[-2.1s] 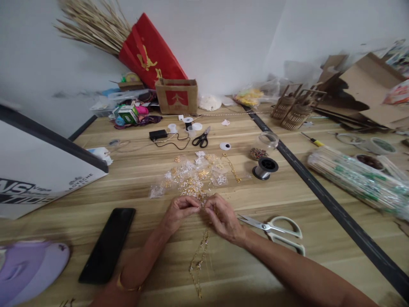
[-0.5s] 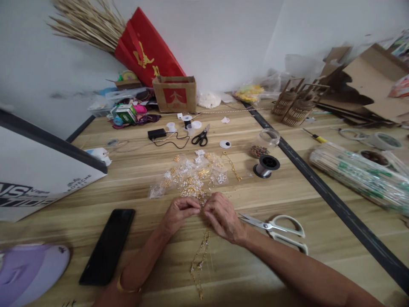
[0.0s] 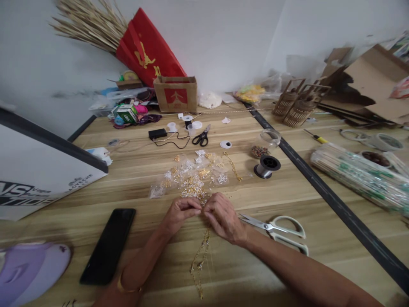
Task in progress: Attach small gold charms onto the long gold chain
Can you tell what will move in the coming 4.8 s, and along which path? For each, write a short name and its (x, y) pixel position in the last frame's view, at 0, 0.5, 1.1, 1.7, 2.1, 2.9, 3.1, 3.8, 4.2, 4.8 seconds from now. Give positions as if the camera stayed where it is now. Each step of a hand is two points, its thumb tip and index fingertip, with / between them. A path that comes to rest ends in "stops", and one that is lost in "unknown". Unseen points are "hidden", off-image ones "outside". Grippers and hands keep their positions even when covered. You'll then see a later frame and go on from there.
right hand: (207, 214)/(205, 216) (206, 215)/(204, 216) (206, 216)/(203, 217) (205, 214)/(202, 214) (205, 212)/(203, 211) (205, 209)/(203, 209) (205, 208)/(203, 209) (207, 206)/(206, 205) (208, 206)/(206, 205) (204, 209)/(202, 209)

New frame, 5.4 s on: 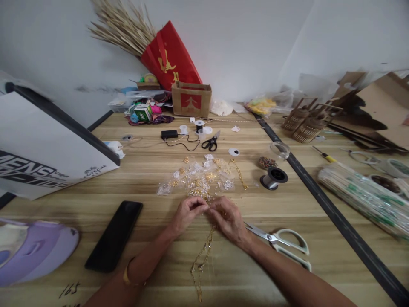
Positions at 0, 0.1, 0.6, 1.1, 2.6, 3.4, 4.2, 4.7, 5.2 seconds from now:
long gold chain: (206, 250) (206, 249) (205, 251) (205, 248) (205, 248) (205, 248) (205, 246) (208, 241) (209, 241)
left hand: (209, 207)/(207, 209) (209, 206)/(207, 209) (208, 206)/(206, 208) (207, 206)/(207, 208) (206, 203)/(204, 205) (208, 206)/(207, 209) (209, 207)/(208, 210) (202, 198)/(202, 201) (205, 199)/(207, 200)
right hand: (211, 210)/(211, 211) (210, 211)/(211, 212) (210, 210)/(210, 209) (211, 209)/(208, 209) (215, 207)/(212, 206) (212, 209)/(209, 211) (213, 208)/(211, 211) (223, 193)/(223, 198) (223, 194)/(223, 198)

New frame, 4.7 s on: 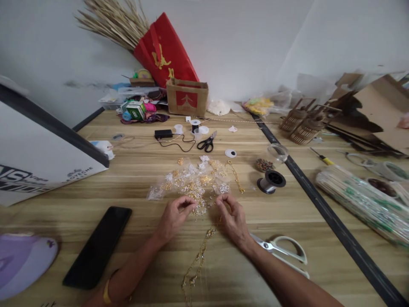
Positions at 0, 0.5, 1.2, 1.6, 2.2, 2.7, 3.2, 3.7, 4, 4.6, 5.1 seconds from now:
left hand: (196, 204)/(196, 207) (199, 205)/(201, 205) (195, 204)/(202, 201) (193, 207)/(195, 209) (186, 200)/(188, 203) (188, 207)/(189, 201) (187, 202)/(188, 205) (178, 196)/(181, 198) (173, 200)/(177, 203) (175, 200)/(176, 206) (176, 198)/(178, 201)

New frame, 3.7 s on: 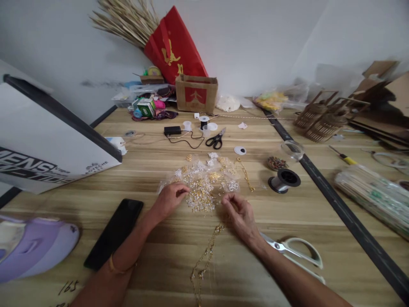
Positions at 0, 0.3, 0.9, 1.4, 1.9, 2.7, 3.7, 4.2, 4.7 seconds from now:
long gold chain: (208, 251) (207, 251) (207, 251) (207, 250) (207, 251) (207, 250) (207, 260) stops
small gold charm: hidden hidden hidden hidden (190, 193) (197, 199) (211, 213) stops
left hand: (187, 192)/(190, 194) (182, 195)/(186, 199) (184, 195)/(185, 201) (185, 193)/(187, 197) (189, 193)/(191, 196) (198, 202)/(197, 203) (210, 217)/(210, 213) stops
right hand: (224, 200)/(224, 204) (223, 201)/(223, 204) (223, 201)/(223, 205) (222, 201)/(223, 205) (221, 201)/(223, 205) (221, 202)/(222, 206) (217, 217)/(214, 220) stops

